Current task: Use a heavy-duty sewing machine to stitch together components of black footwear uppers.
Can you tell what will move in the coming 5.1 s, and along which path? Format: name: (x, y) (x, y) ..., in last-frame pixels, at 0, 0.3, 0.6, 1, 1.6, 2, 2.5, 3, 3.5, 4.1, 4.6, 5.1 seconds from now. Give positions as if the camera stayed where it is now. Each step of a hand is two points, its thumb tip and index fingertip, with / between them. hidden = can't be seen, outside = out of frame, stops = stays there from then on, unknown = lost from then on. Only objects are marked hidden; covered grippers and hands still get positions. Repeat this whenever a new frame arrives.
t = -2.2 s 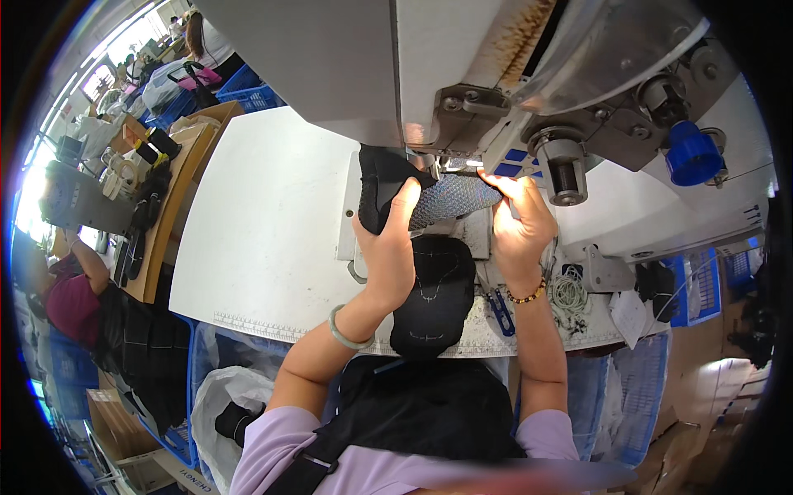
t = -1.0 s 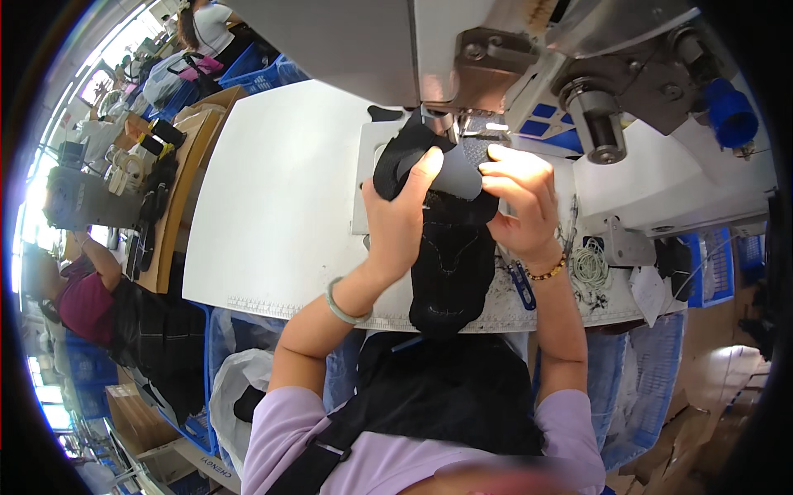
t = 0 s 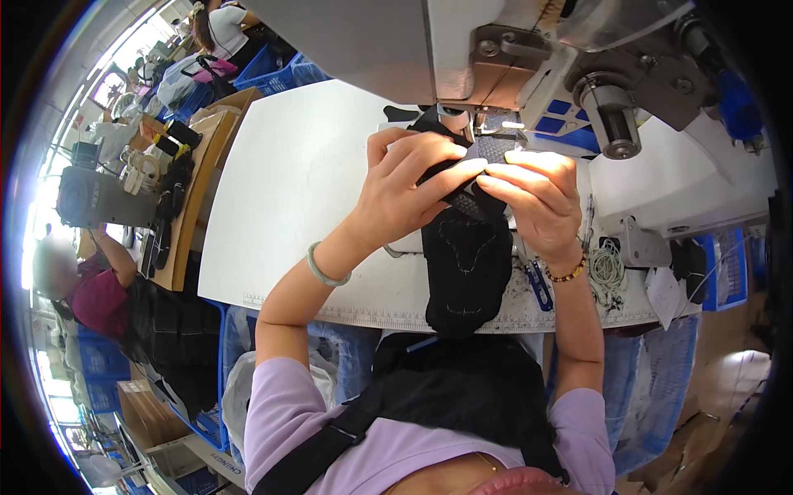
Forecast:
black mesh shoe tongue with patch: (465, 171) (472, 170) (477, 171) (475, 164) (465, 149) (472, 152) (473, 156) (472, 156) (464, 182) (476, 178) (472, 165) (465, 154)
left hand: (453, 185)/(476, 159) (457, 185)/(472, 173) (462, 187)/(474, 176) (449, 178)/(468, 157) (439, 152)/(451, 143) (438, 157)/(450, 143) (438, 167)/(457, 151) (435, 176)/(455, 154) (425, 186)/(461, 157) (440, 196)/(470, 155) (442, 169)/(458, 147) (437, 155)/(451, 136)
right hand: (498, 193)/(488, 181) (512, 182)/(511, 179) (516, 184)/(513, 184) (513, 184)/(505, 178) (490, 181)/(484, 159) (489, 182)/(485, 161) (488, 188)/(486, 170) (494, 176)/(493, 159) (498, 184)/(502, 168) (497, 208)/(494, 197) (494, 200)/(487, 183) (488, 185)/(481, 168)

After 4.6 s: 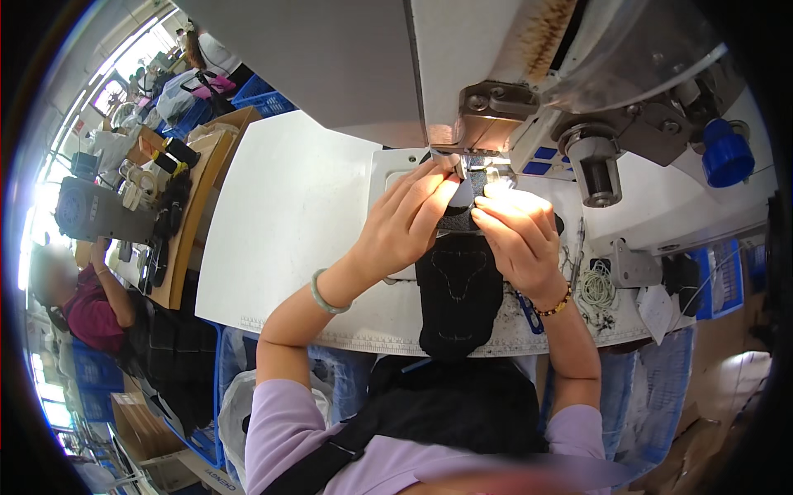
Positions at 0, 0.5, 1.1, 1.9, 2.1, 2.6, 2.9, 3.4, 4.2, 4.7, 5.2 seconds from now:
black mesh shoe tongue with patch: (463, 196) (456, 184) (444, 179) (434, 202) (431, 204) (437, 208) (461, 221) (471, 218) (459, 202) (451, 206) (420, 178)
left hand: (434, 199)/(450, 179) (429, 185)/(443, 167) (428, 141)/(437, 139) (429, 171)/(446, 157) (428, 177)/(444, 157) (436, 188)/(442, 165) (456, 206)/(460, 193) (471, 210)/(470, 201) (436, 178)/(444, 169) (425, 175)/(438, 170) (384, 139)/(390, 136)
right hand: (485, 229)/(478, 214) (479, 214)/(472, 199) (480, 204)/(479, 189) (463, 220)/(456, 200) (458, 227)/(446, 206) (477, 229)/(462, 214) (498, 225)/(493, 209) (506, 221)/(504, 202) (510, 222)/(487, 204) (503, 220)/(491, 202) (566, 185)/(573, 177)

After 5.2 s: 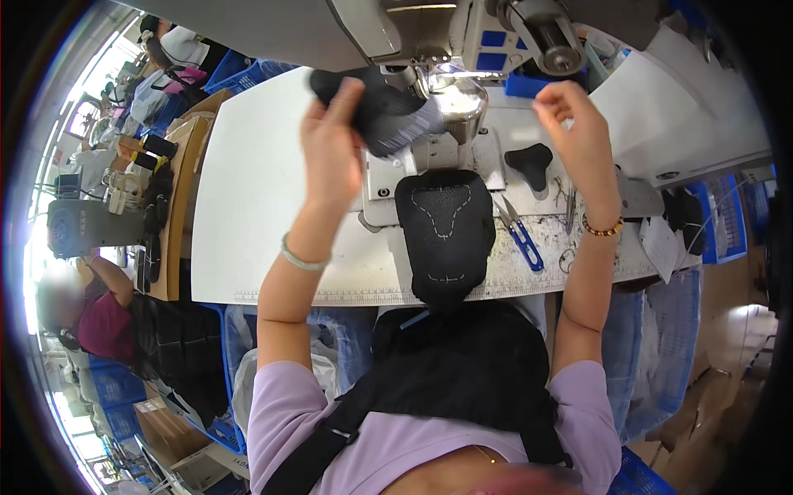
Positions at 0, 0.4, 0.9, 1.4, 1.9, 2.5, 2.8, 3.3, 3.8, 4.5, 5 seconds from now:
black mesh shoe tongue with patch: (382, 114) (292, 195) (285, 201) stops
black mesh shoe tongue: (445, 233) (445, 233) (434, 238) (435, 210) (445, 196) (434, 192) (412, 186) (415, 142) (409, 133) (403, 129) (400, 116)
black T-shaped patch: (530, 163) (524, 162) (446, 207) (452, 185) (452, 162) (436, 165) (409, 150) (406, 106) (405, 107) (402, 103) (393, 103)
left hand: (343, 85)/(351, 82) (294, 183)/(265, 170) (424, 212)/(413, 174) (439, 183)/(447, 176) (443, 168)/(454, 166) (428, 161)/(439, 160) (400, 150)/(410, 142) (398, 96)/(412, 88) (401, 97)/(416, 93) stops
right hand: (547, 110)/(553, 102) (530, 178)/(541, 173) (453, 226)/(461, 220) (446, 214)/(457, 212) (465, 178)/(479, 186) (470, 176)/(485, 177) (460, 184)/(443, 188) (453, 159)/(439, 120) (448, 161)/(442, 125) (468, 161)/(433, 123) (454, 161)/(436, 147)

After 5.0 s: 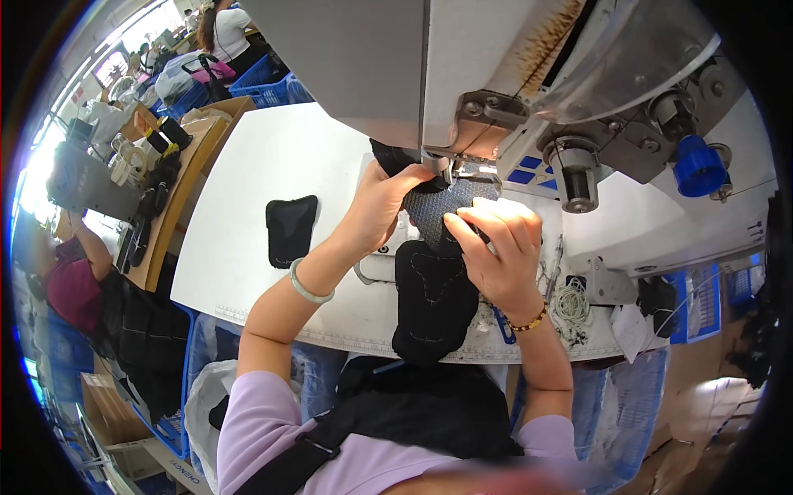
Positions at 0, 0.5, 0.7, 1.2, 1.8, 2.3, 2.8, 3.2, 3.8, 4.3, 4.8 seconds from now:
black mesh shoe tongue: (436, 198) (438, 198) (438, 197) (433, 194) (429, 196) (435, 206) (438, 209) (448, 199) (453, 206) (446, 200) (444, 189)
black T-shaped patch: (425, 177) (410, 172) (404, 176) (406, 184) (408, 173) (436, 206) (442, 207) (456, 215) (460, 213) (447, 197) (438, 184)
left hand: (431, 168)/(441, 164) (427, 174)/(439, 169) (429, 175)/(439, 171) (431, 190)/(433, 183) (418, 177)/(431, 173) (428, 190)/(434, 187) (391, 226)/(409, 201) (428, 225)/(452, 200) (426, 226)/(450, 203) (417, 200)/(440, 189) (417, 183)/(429, 176)
right hand: (459, 235)/(449, 222) (479, 235)/(474, 217) (489, 225)/(487, 208) (503, 198)/(508, 183) (508, 208)/(514, 200) (466, 231)/(471, 224) (479, 231)/(479, 229) (479, 231)/(481, 228) (482, 232)/(481, 224) (462, 229)/(458, 212) (455, 216)/(456, 199)

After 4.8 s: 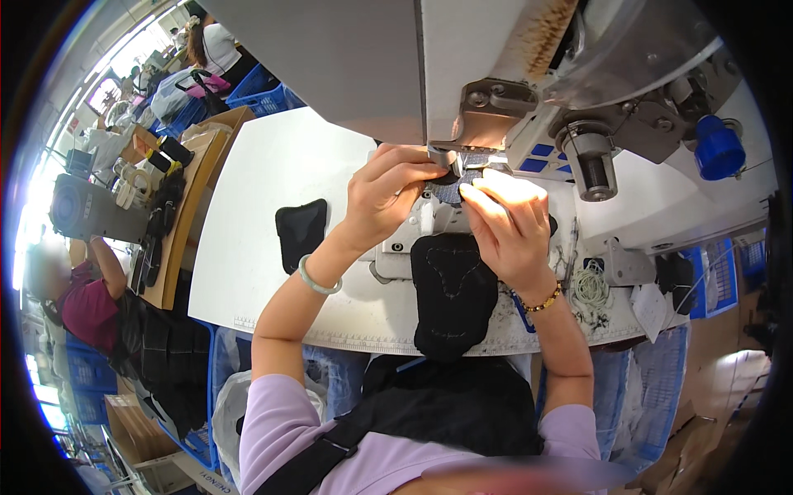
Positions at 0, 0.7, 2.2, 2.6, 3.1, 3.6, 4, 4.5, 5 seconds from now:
black mesh shoe tongue: (452, 183) (456, 184) (462, 208) (462, 201) (456, 194) (457, 184) (436, 189) (440, 206) (434, 202)
black T-shaped patch: (446, 178) (452, 177) (464, 211) (463, 202) (457, 187) (451, 178) (434, 177) (432, 183) (424, 201)
left hand: (424, 179)/(436, 171) (426, 201)/(440, 186) (433, 233)/(457, 194) (427, 215)/(454, 182) (427, 195)/(445, 176) (409, 185)/(428, 161) (421, 154)/(438, 156) (424, 167)/(440, 158) (427, 179)/(437, 173)
right hand: (467, 210)/(465, 193) (464, 213)/(465, 197) (474, 237)/(478, 227) (477, 234)/(474, 220) (477, 218)/(469, 202) (469, 208)/(468, 191) (475, 201)/(476, 182) (462, 220)/(460, 202) (471, 229)/(459, 213)

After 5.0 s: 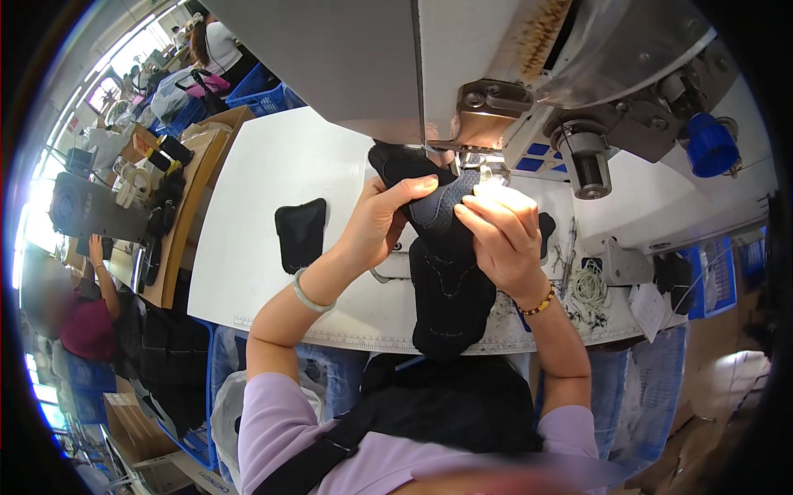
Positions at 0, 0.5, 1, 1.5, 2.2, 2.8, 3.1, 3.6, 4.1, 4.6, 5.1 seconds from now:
black mesh shoe tongue: (434, 198) (466, 216) (467, 213) (458, 203) (456, 203) (347, 187) (310, 255) stops
black T-shaped patch: (424, 198) (445, 203) (439, 200) (435, 177) (437, 171) (332, 178) (322, 200) (305, 238) stops
black mesh shoe tongue: (451, 293) (451, 293) (451, 293) (451, 293) (451, 293) (451, 293) (451, 293) (439, 297) (458, 273) (453, 258) (449, 261)
black T-shaped patch: (546, 228) hidden hidden hidden hidden (532, 226) (529, 225) (459, 255) (470, 239) (460, 225) (455, 227)
left hand: (426, 177)/(436, 171) (463, 206)/(463, 198) (462, 200)/(460, 191) (449, 181)/(444, 164) (418, 166)/(428, 166) (311, 152)/(312, 147) (348, 233)/(330, 206) (439, 259)/(428, 244) (458, 235)/(461, 224) (456, 233)/(462, 223) (451, 233)/(459, 230)
right hand: (470, 226)/(459, 210) (497, 221)/(496, 204) (496, 220)/(493, 204) (491, 216)/(485, 199) (528, 211)/(522, 193) (534, 243)/(546, 233) (534, 233)/(541, 234) (459, 275)/(467, 273) (475, 264)/(502, 244) (473, 242)/(503, 229) (467, 242)/(499, 232)

